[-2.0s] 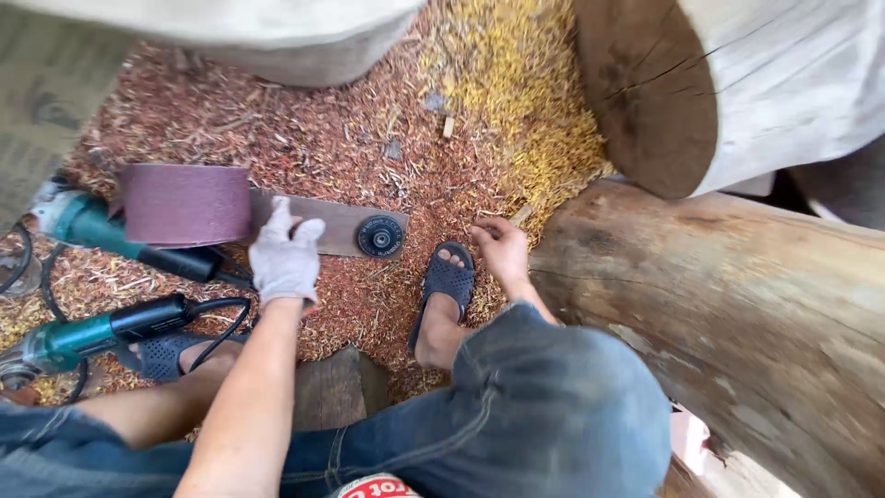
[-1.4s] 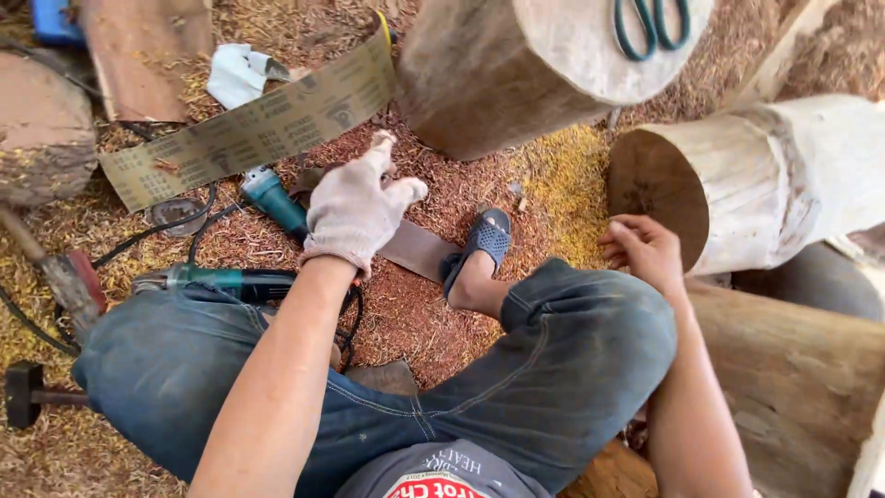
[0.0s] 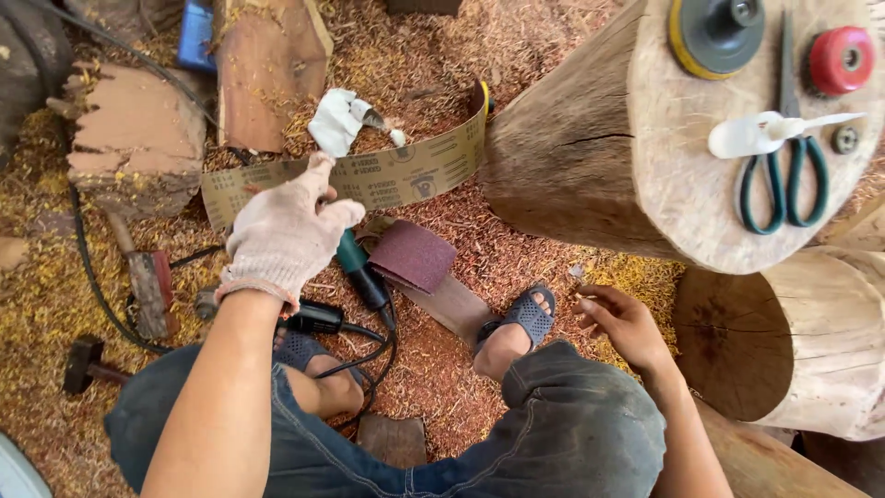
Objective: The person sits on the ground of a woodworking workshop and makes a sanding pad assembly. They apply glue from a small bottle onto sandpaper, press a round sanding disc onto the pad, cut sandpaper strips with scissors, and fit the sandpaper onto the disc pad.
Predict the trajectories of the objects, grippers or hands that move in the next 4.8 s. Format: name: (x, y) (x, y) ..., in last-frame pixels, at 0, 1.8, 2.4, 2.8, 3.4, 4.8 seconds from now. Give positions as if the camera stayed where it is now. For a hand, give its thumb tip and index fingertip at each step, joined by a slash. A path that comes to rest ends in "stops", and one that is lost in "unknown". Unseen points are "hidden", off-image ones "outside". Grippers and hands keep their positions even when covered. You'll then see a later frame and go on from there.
teal-handled scissors: (787, 136) outside (673, 170) (508, 282) (439, 61) (150, 184)
long sandpaper strip with printed tan backing: (366, 177) (351, 190) (478, 351) (343, 325) (396, 261) (241, 248)
black and yellow sanding disc pad: (483, 97) (499, 103) hidden hidden hidden (118, 331)
left hand: (357, 211)/(329, 163) (469, 155)/(455, 115) (364, 348)/(377, 282) (287, 276)/(297, 248) (297, 392)/(152, 427) outside
right hand: (592, 302)/(583, 292) outside (663, 243)/(646, 186) (497, 320)/(452, 243) (423, 96)/(420, 52) (152, 245)/(49, 213)

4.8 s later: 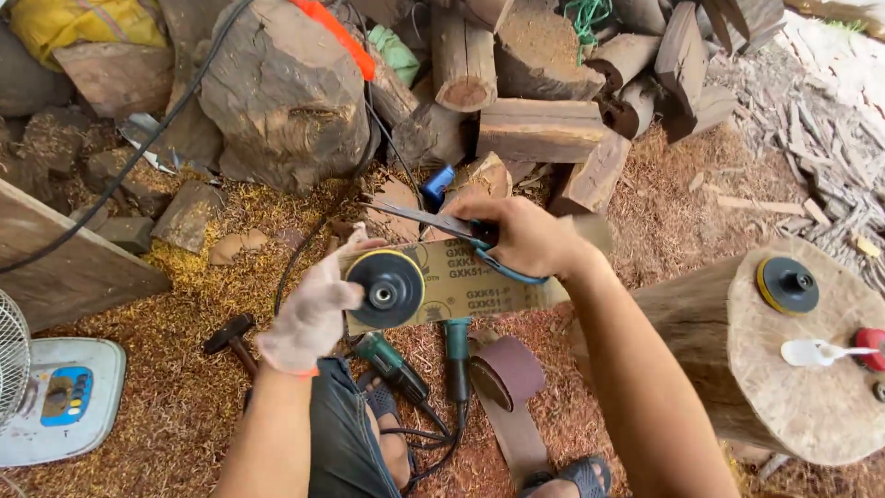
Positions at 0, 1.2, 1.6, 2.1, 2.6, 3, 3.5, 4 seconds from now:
teal-handled scissors: (467, 232) (497, 430) (508, 432) (505, 441) (533, 432) (523, 446) (528, 429) (608, 416)
long sandpaper strip with printed tan backing: (477, 279) (514, 308) (529, 332) (541, 334) (560, 356) (580, 373) (553, 321) (532, 280)
black and yellow sanding disc pad: (384, 288) (436, 329) (450, 350) (456, 355) (475, 376) (475, 390) (475, 390) (463, 368)
left hand: (360, 293)/(382, 239) (427, 347)/(437, 294) (440, 377)/(450, 317) (453, 385)/(455, 316) (478, 410)/(470, 327) (477, 428)/(475, 336) (482, 417)/(476, 350) (451, 392)/(470, 334)
right hand: (476, 255)/(453, 224) (499, 450)/(464, 415) (508, 451)/(477, 398) (494, 461)/(490, 445) (539, 451)/(497, 432) (514, 461)/(510, 462) (535, 445)/(506, 443) (581, 449)/(563, 406)

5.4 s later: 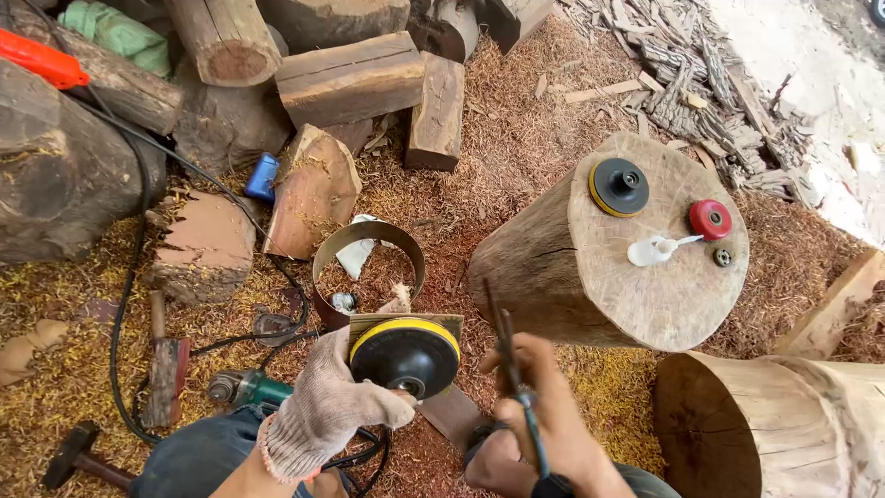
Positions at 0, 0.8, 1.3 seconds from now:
teal-handled scissors: (514, 376) (482, 407) (494, 407)
black and yellow sanding disc pad: (404, 358) (410, 374) (422, 385)
left hand: (404, 406)/(418, 340) (412, 428)/(427, 356) (425, 440)/(444, 370)
right hand: (488, 409)/(505, 347) (462, 401)/(459, 367) (473, 415)/(469, 374)

